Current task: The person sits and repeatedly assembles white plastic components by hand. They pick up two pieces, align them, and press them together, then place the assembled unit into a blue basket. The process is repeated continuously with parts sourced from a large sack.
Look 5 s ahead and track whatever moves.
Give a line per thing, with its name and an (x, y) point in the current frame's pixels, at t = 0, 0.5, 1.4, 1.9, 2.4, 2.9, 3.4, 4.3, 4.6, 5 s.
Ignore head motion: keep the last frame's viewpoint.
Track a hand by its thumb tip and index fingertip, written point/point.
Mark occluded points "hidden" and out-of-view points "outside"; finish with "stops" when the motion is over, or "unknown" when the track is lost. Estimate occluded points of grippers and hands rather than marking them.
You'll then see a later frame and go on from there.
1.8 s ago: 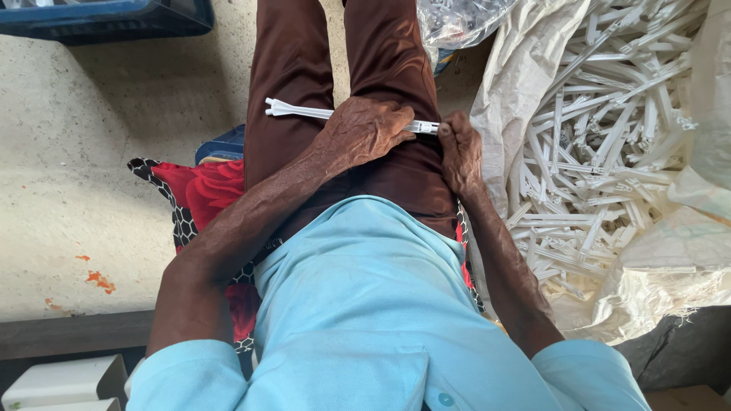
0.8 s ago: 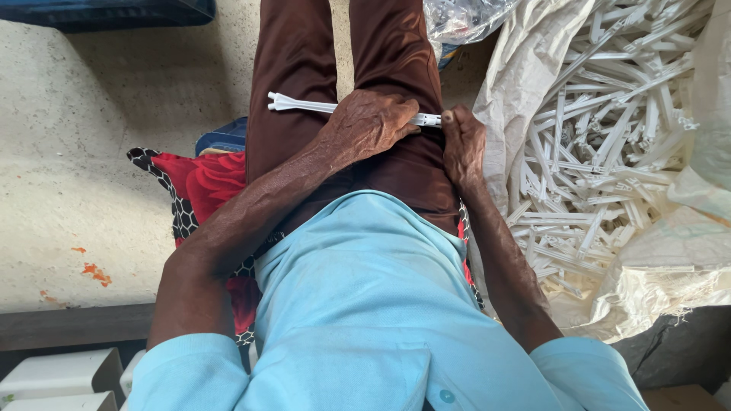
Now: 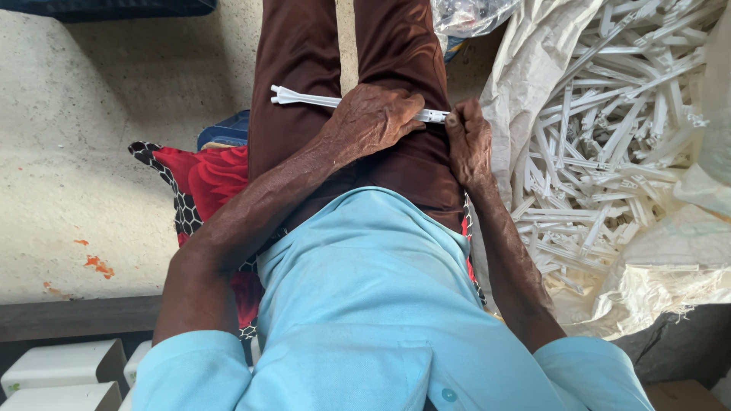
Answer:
white plastic strip assembly: (356, 106) (356, 108) (355, 107) (302, 77) hidden hidden hidden hidden hidden hidden
long white plastic strip: hidden hidden hidden hidden hidden hidden hidden (623, 140) (610, 82) (450, 50)
long white plastic strip: hidden hidden hidden hidden hidden hidden hidden (645, 129) (681, 71) (600, 39)
left hand: (423, 127)/(405, 112) (422, 126)/(404, 111) (419, 127)/(402, 111) (365, 84)/(353, 66) outside (318, 30)/outside (318, 22)/outside (326, 19)/outside (472, 92)/(471, 53) (431, 119)/(424, 118)
right hand: (452, 110)/(454, 120) (448, 111)/(452, 124) (446, 100)/(452, 123) (484, 116)/(478, 131) (513, 143)/(513, 150) (543, 149)/(544, 151) (525, 105)/(549, 112) (583, 140)/(585, 137) (620, 82)/(591, 68) (482, 88)/(480, 70)

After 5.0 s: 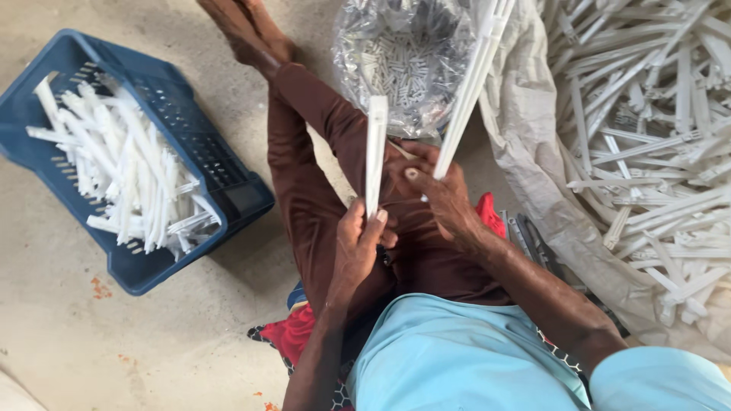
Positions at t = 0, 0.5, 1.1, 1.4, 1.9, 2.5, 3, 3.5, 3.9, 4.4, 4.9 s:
long white plastic strip: (375, 160) (274, 156) (303, 164) (304, 157) (307, 153) (307, 157) (310, 162) (331, 194) (340, 190) (365, 180) (366, 179)
long white plastic strip: (471, 91) (311, 178) (331, 178) (329, 173) (332, 174) (332, 177) (343, 179) (364, 212) (369, 209) (385, 209) (389, 205)
small white plastic clips: hidden hidden hidden hidden hidden (406, 88) (399, 82) (452, 125) (443, 168) (449, 176) (438, 177)
left hand: (387, 211)/(388, 208) (327, 197)/(314, 183) (327, 190)/(322, 185) (327, 185)/(324, 181) (329, 184)/(327, 184) (330, 185)/(326, 183) (347, 201)/(334, 185) (351, 241)/(347, 227) (353, 238)/(348, 228) (362, 227)/(359, 221) (363, 224)/(351, 219)
right hand: (407, 172)/(405, 156) (391, 182)/(381, 182) (387, 115)/(382, 101) (376, 94)/(379, 97) (386, 82)/(382, 65) (405, 70)/(395, 80) (408, 68)/(392, 71) (467, 101)/(447, 111) (444, 157)/(425, 153) (450, 166)/(446, 165) (448, 169)/(446, 170)

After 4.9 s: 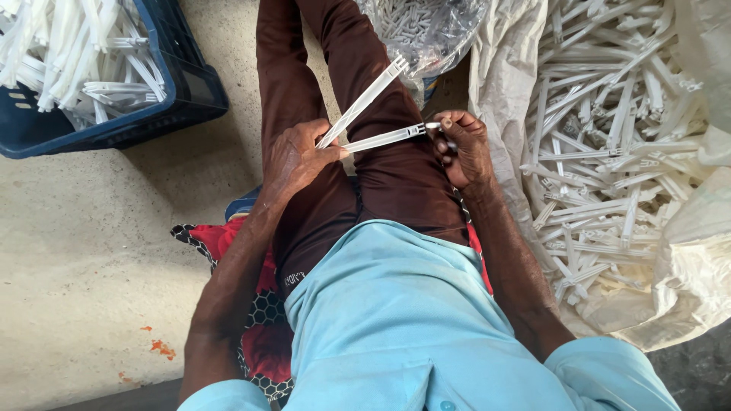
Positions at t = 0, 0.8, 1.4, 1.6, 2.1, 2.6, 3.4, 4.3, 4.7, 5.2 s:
long white plastic strip: (361, 104) (365, 107) (366, 106) (363, 108) (367, 110) (367, 112) (368, 116) stops
right hand: (446, 120)/(444, 121) (430, 123)/(435, 123) (434, 123)/(434, 121) (435, 127)/(438, 123) (432, 117)/(431, 129) (432, 125)/(434, 136) (431, 121)/(436, 144) stops

